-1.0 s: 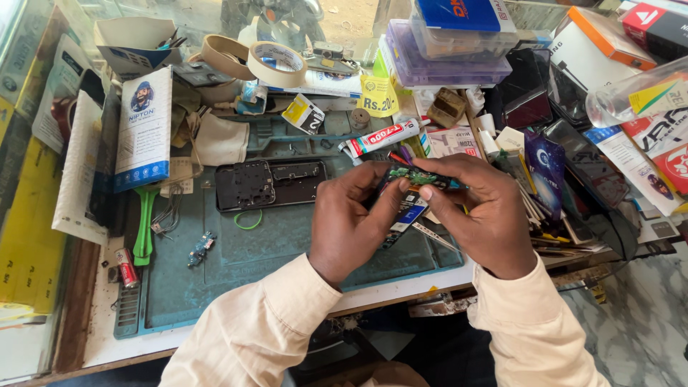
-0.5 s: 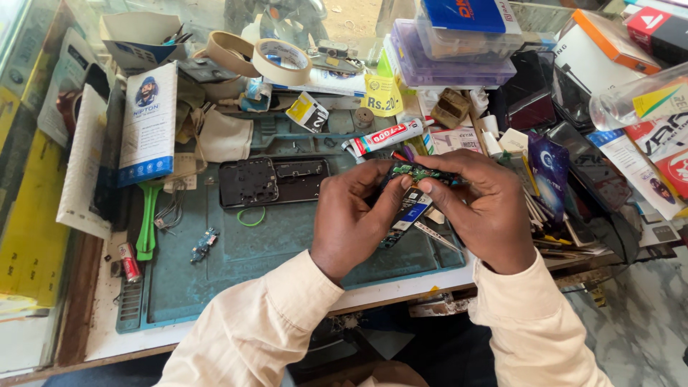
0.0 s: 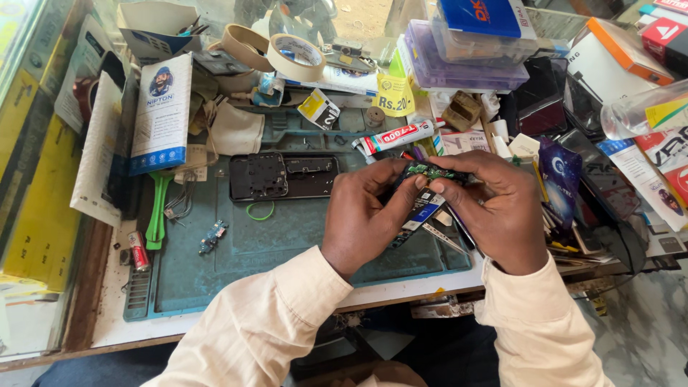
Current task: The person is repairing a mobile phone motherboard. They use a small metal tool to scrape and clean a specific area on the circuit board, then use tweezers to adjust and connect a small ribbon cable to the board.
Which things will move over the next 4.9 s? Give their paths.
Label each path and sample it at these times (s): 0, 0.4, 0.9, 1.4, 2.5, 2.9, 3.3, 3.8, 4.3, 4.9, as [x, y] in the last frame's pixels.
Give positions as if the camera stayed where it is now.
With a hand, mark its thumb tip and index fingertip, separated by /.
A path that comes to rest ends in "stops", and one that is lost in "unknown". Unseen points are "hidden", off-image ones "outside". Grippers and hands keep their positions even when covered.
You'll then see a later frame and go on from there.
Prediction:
left hand: [418, 179]/[418, 172] [417, 178]/[414, 172] [420, 181]/[421, 171] [421, 180]/[421, 168] [423, 182]/[420, 169] [421, 186]/[413, 172] [422, 186]/[415, 173] [424, 192]/[417, 176] stops
right hand: [437, 185]/[434, 157] [440, 187]/[439, 158] [441, 182]/[441, 161] [440, 180]/[443, 160] [438, 179]/[442, 163] [436, 181]/[438, 162] [437, 183]/[438, 163] [439, 185]/[442, 166] stops

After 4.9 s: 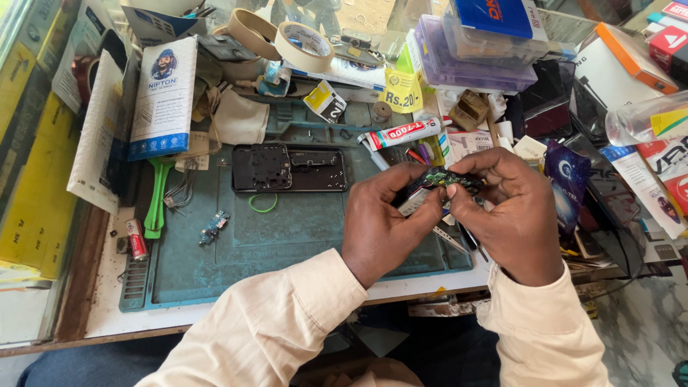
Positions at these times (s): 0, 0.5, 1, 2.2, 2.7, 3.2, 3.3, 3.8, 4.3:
opened phone with battery and circuit boards: [435, 195] [435, 195] [436, 194] [430, 203] [401, 236] [410, 229] [408, 229] [398, 228] [405, 229]
left hand: [439, 194]/[435, 176] [437, 194]/[432, 174] [438, 193]/[432, 175] [446, 195]/[440, 176] [435, 204]/[419, 204] [438, 193]/[429, 198] [433, 191]/[424, 195] [403, 196]/[405, 202] [414, 199]/[405, 205]
right hand: [451, 189]/[458, 171] [449, 191]/[456, 172] [449, 187]/[454, 170] [461, 205]/[461, 179] [439, 221]/[440, 206] [439, 221]/[443, 205] [440, 219]/[444, 203] [446, 215]/[445, 206] [446, 220]/[449, 208]

